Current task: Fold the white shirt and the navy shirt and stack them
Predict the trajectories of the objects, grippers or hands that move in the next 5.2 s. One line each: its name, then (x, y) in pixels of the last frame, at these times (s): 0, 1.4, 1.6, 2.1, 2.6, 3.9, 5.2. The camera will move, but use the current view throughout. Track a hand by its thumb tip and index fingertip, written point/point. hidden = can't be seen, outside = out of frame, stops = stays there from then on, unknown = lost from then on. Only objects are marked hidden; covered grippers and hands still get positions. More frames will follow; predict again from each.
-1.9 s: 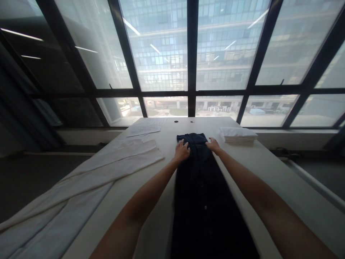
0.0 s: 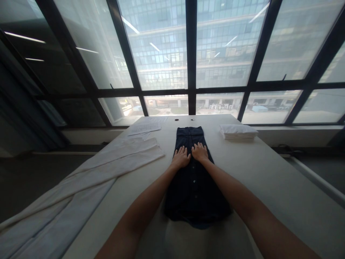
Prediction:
right hand: (193, 147)/(195, 145) (195, 161)/(194, 156) (201, 155)/(199, 147) (227, 154)/(225, 153) (208, 156)/(210, 151) unknown

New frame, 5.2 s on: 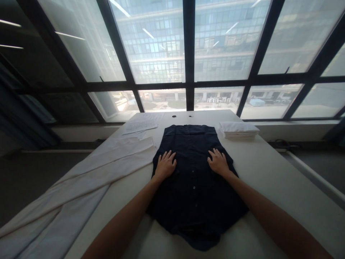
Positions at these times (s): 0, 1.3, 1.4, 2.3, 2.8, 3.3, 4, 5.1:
navy button-up shirt: (193, 170) (194, 169) (194, 170) (194, 170) (201, 185) stops
left hand: (175, 160)/(175, 153) (159, 166)/(160, 153) (147, 165)/(145, 154) (163, 184)/(166, 175) (186, 208)/(188, 189) (186, 210)/(193, 191) (182, 184)/(184, 171) (174, 195)/(175, 180)
right hand: (209, 157)/(209, 151) (229, 164)/(228, 154) (240, 162)/(241, 152) (230, 176)/(229, 166) (204, 194)/(202, 179) (205, 201)/(201, 187) (208, 174)/(209, 163) (224, 185)/(225, 173)

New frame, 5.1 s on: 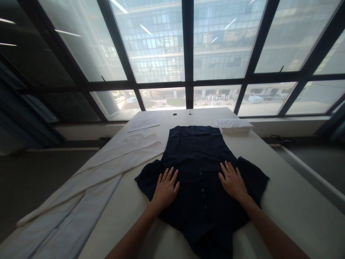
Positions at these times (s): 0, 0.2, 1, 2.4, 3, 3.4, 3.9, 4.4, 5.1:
left hand: (178, 182)/(178, 170) (185, 172)/(185, 161) (188, 168)/(187, 158) unknown
right hand: (220, 173)/(221, 163) (220, 173)/(221, 163) (222, 173)/(222, 164) (223, 174)/(222, 165) (222, 174)/(223, 165) (223, 174)/(223, 165) (222, 175)/(221, 166) (202, 175)/(200, 163) (218, 151)/(220, 145)

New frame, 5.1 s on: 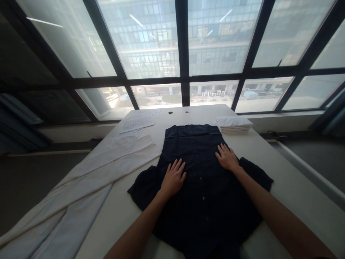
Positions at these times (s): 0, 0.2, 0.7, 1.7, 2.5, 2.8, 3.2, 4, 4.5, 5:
left hand: (185, 173)/(186, 163) (189, 176)/(187, 163) (182, 159)/(179, 151) (183, 161)/(178, 152) (179, 151)/(173, 145) (172, 151)/(172, 145) (154, 153)/(156, 148) (166, 147)/(166, 141) (180, 154)/(177, 147) (175, 160)/(171, 152)

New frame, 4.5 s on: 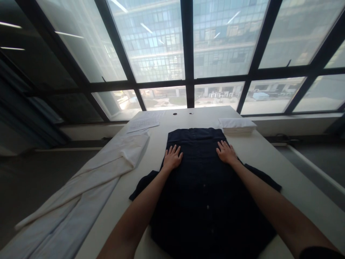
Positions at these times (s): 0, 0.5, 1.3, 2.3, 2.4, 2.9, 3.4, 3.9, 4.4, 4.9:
navy button-up shirt: (205, 185) (205, 185) (205, 185) (205, 185) (205, 185) (205, 185) (205, 185) (205, 185) (205, 185) (193, 166)
left hand: (182, 153)/(180, 146) (177, 159)/(174, 151) (180, 144)/(177, 139) (178, 136)/(177, 132) (179, 136)/(178, 132) (177, 201)/(182, 185) (174, 188)/(177, 174) (182, 178)/(186, 166) (202, 207)/(209, 191) (202, 206)/(209, 190)
right hand: (217, 148)/(219, 142) (215, 152)/(216, 145) (208, 141)/(209, 136) (210, 135)/(211, 131) (210, 134)/(212, 129) (221, 187)/(217, 171) (217, 177)/(215, 165) (213, 164)/(212, 156) (214, 165)/(213, 155) (246, 155)/(248, 153)

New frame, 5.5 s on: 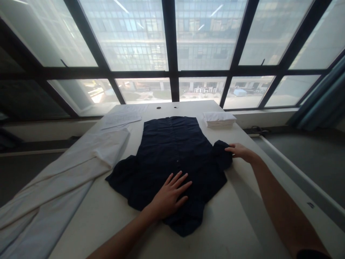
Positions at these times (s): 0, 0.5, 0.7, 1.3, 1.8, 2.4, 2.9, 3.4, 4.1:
right hand: (224, 150)/(223, 150) (211, 146)/(211, 145) (207, 146)/(205, 150) (200, 155)/(201, 146) (200, 154)/(201, 146) (197, 158)/(197, 149) stops

